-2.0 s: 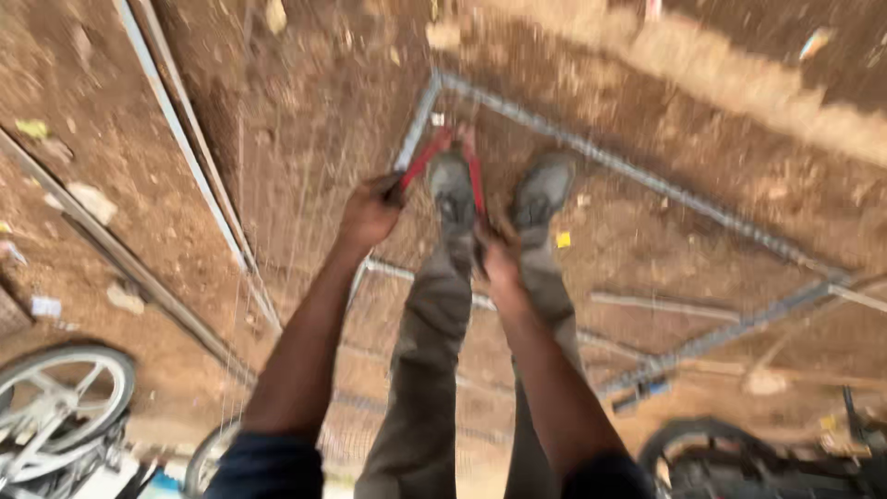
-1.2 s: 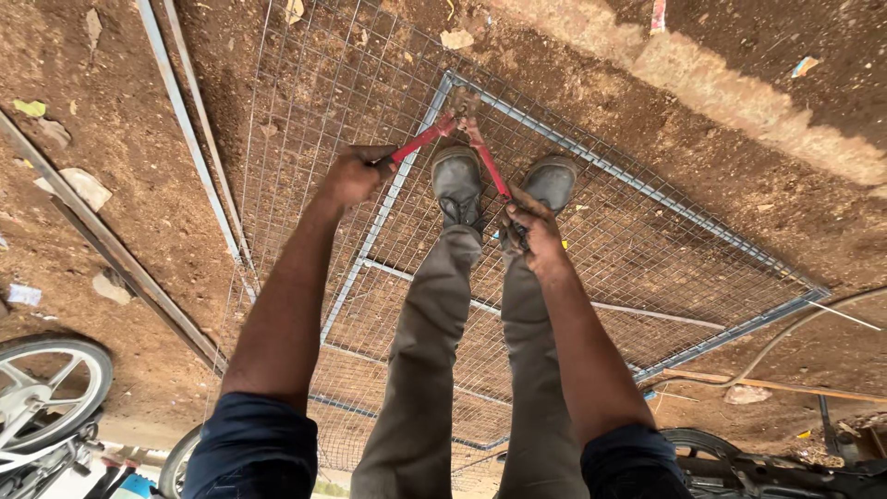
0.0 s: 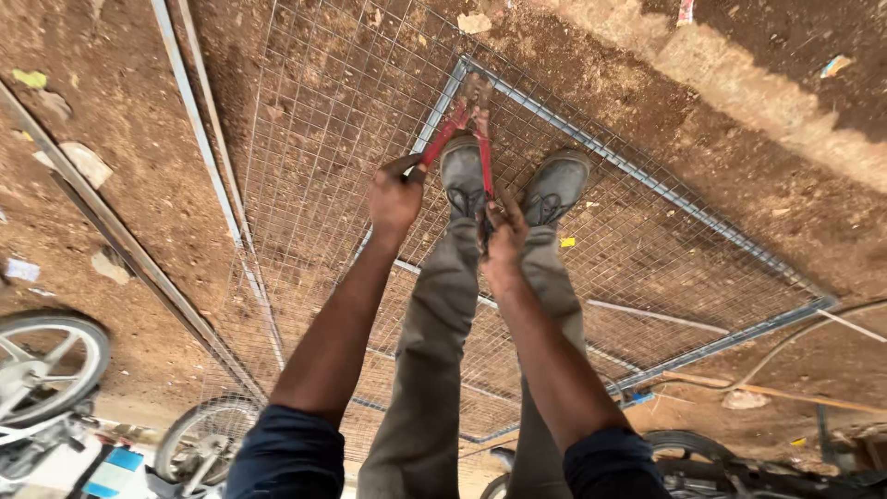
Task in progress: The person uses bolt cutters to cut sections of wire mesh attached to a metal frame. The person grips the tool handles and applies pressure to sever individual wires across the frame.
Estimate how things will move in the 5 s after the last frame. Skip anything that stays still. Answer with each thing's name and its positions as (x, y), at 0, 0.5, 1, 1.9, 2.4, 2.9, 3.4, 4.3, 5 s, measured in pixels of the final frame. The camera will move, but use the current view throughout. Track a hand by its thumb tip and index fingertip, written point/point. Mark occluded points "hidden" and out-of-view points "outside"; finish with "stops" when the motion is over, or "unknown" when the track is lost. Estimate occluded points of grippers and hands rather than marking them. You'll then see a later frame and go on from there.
red-handled bolt cutters: (467, 132) (460, 123) (455, 117) (453, 114) (454, 118) (468, 139) (464, 137) (465, 115) (462, 119)
left hand: (426, 168)/(424, 158) (401, 155)/(402, 144) (399, 148)/(401, 137) (387, 134)/(391, 127) (431, 166)/(419, 149) (419, 203)/(418, 185) (451, 206)/(448, 190) (482, 177)/(483, 163) (481, 171)/(484, 170)
right hand: (490, 205)/(491, 187) (497, 195)/(494, 184) (503, 192)/(502, 166) (509, 187)/(506, 165) (469, 177)/(469, 161) (529, 199)/(529, 174) (527, 165)/(520, 142) (515, 113)/(499, 101) (495, 144)/(482, 133)

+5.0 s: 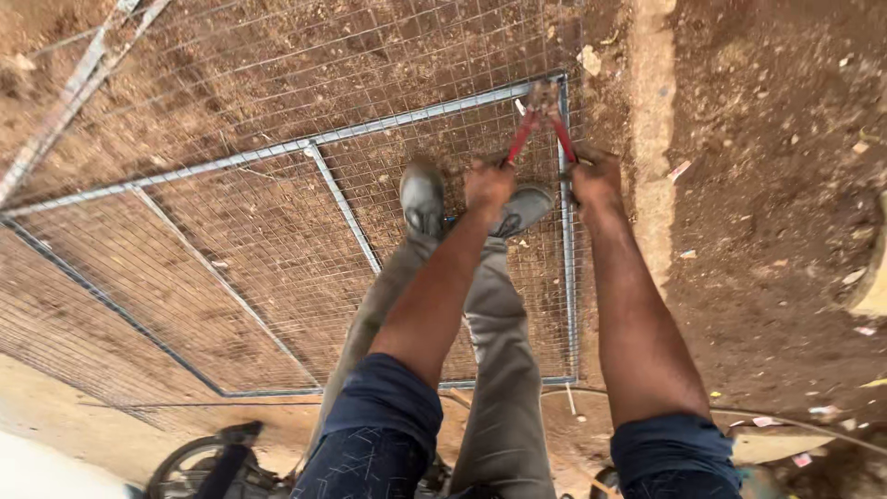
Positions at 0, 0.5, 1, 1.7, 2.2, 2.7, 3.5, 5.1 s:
red-handled bolt cutters: (543, 125) (544, 125) (558, 83) (581, 117) (551, 142) (551, 125) (532, 132) (507, 134)
left hand: (509, 171)/(506, 170) (523, 159)/(522, 166) (547, 154)/(539, 142) (570, 247)/(556, 227) (542, 288)/(533, 245) (528, 251)/(512, 223) (523, 218)/(529, 210) (503, 219)/(502, 215)
right hand: (573, 168)/(565, 152) (599, 155)/(589, 145) (670, 109)/(649, 95) (783, 174)/(744, 171) (740, 190)/(693, 192) (733, 161)/(686, 167) (661, 179)/(622, 185) (627, 181)/(603, 177)

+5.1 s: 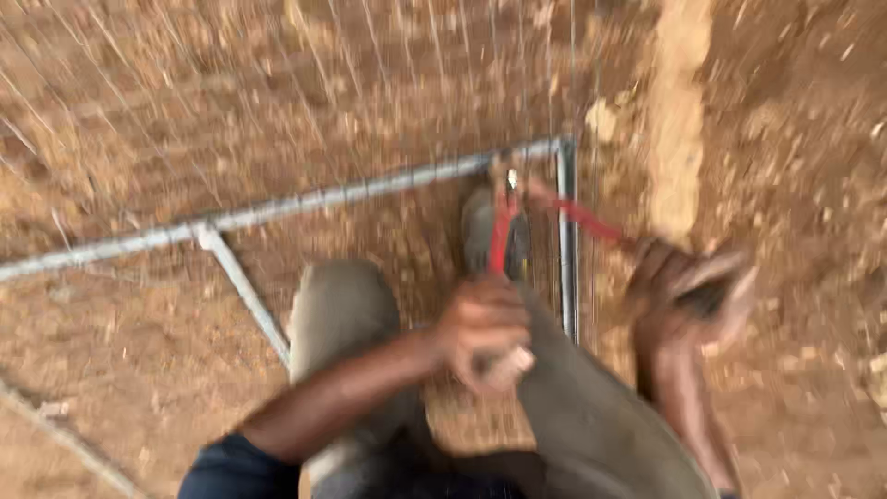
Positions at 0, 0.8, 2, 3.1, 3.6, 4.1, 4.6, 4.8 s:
red-handled bolt cutters: (529, 205) (588, 124) (513, 213) (502, 209) (488, 199) (476, 193) (482, 203) (438, 201)
left hand: (534, 346)/(528, 337) (404, 202)/(424, 229) (449, 367)/(435, 356) (544, 325)/(539, 315) (237, 164)/(297, 212) (339, 149)/(376, 178) (236, 118)/(307, 144) (201, 120)/(279, 159)

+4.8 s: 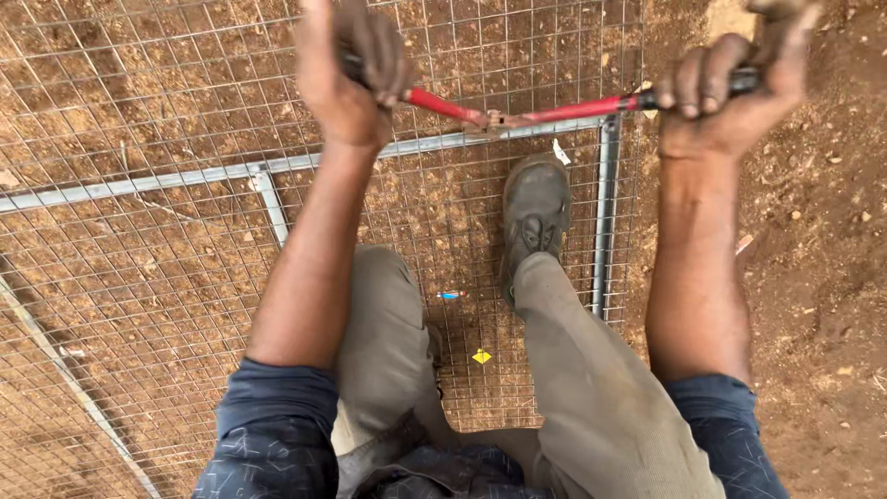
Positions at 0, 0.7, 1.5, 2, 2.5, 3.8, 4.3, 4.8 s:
red-handled bolt cutters: (499, 119) (480, 97) (518, 113) (528, 120) (519, 116) (506, 123) (502, 120) (501, 114)
left hand: (304, 3)/(359, 63) (367, 30)/(394, 78) (374, 25)/(400, 80) (387, 29)/(410, 83) (408, 100)/(424, 131) (336, 19)/(380, 56) (295, 34)/(345, 72) (330, 63)/(369, 103)
right hand: (820, 39)/(758, 9) outside/(669, 20) (845, 29)/(755, 84) (840, 49)/(760, 90) (800, 60)/(761, 30) (794, 62)/(780, 35) (775, 57)/(782, 10) (757, 44)/(733, 33)

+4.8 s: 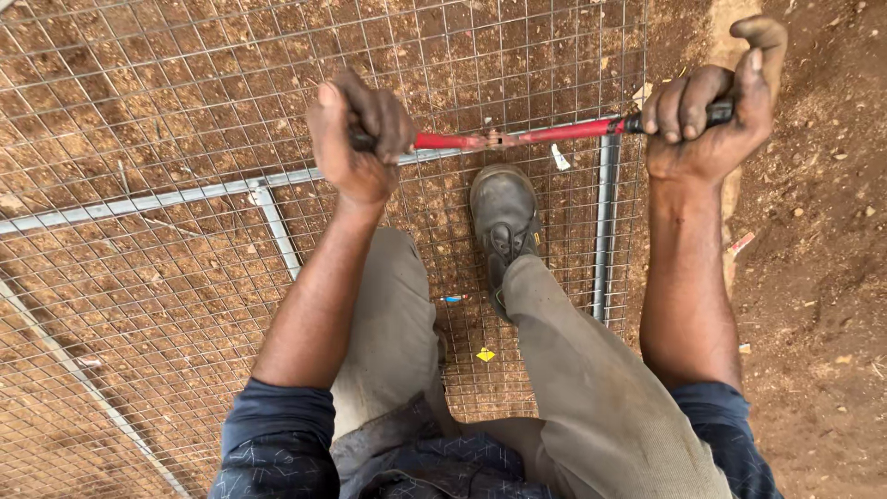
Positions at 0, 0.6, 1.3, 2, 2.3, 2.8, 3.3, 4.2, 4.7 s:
red-handled bolt cutters: (499, 139) (503, 147) (475, 173) (443, 143) (438, 148) (435, 146) (439, 155) (415, 177) (362, 171)
left hand: (326, 99)/(366, 131) (252, 114)/(314, 139) (400, 183)/(412, 191) (174, 91)/(245, 116) (186, 101)/(251, 131) (223, 109)/(272, 136) (250, 123)/(304, 138) (381, 188)/(398, 188) (90, 149)/(181, 159)
right hand: (760, 63)/(735, 50) (802, 107)/(801, 77) (675, 118)/(662, 104) (700, 48)/(694, 27) (689, 55)/(685, 35) (671, 60)/(662, 40) (632, 89)/(623, 71) (486, 136)/(477, 115) (596, 51)/(589, 38)

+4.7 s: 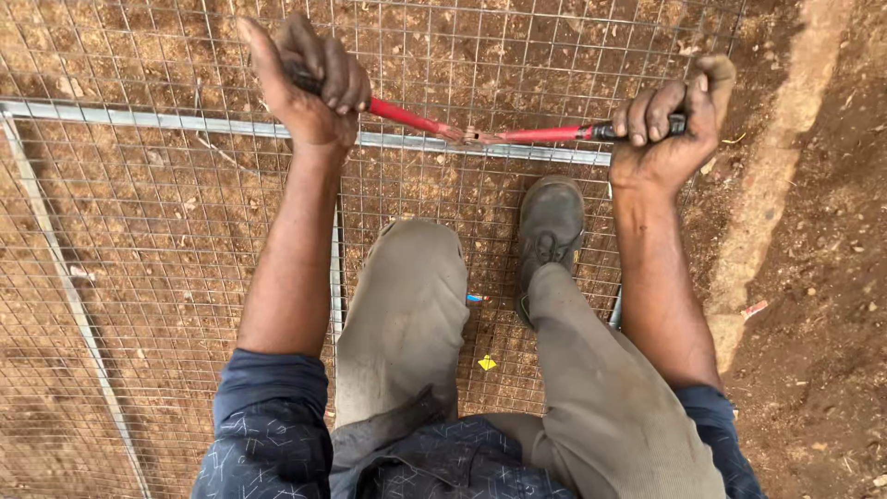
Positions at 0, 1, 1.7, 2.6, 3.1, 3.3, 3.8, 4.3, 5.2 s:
red-handled bolt cutters: (470, 134) (445, 144) (453, 143) (439, 156) (442, 143) (435, 142) (438, 135) (415, 193) (417, 185)
left hand: (240, 40)/(306, 78) (229, 55)/(290, 86) (398, 123)/(421, 152) (406, 194)/(421, 187) (386, 187)/(398, 189) (353, 175)/(370, 174) (342, 259)/(350, 224) (344, 250)/(341, 243) (324, 213)/(336, 211)
right hand: (706, 83)/(701, 72) (657, 79)/(661, 66) (520, 122)/(504, 106) (510, 173)/(494, 187) (541, 176)/(521, 171) (624, 162)/(595, 178) (541, 259)/(530, 239) (501, 257)/(494, 247) (525, 228)/(514, 225)

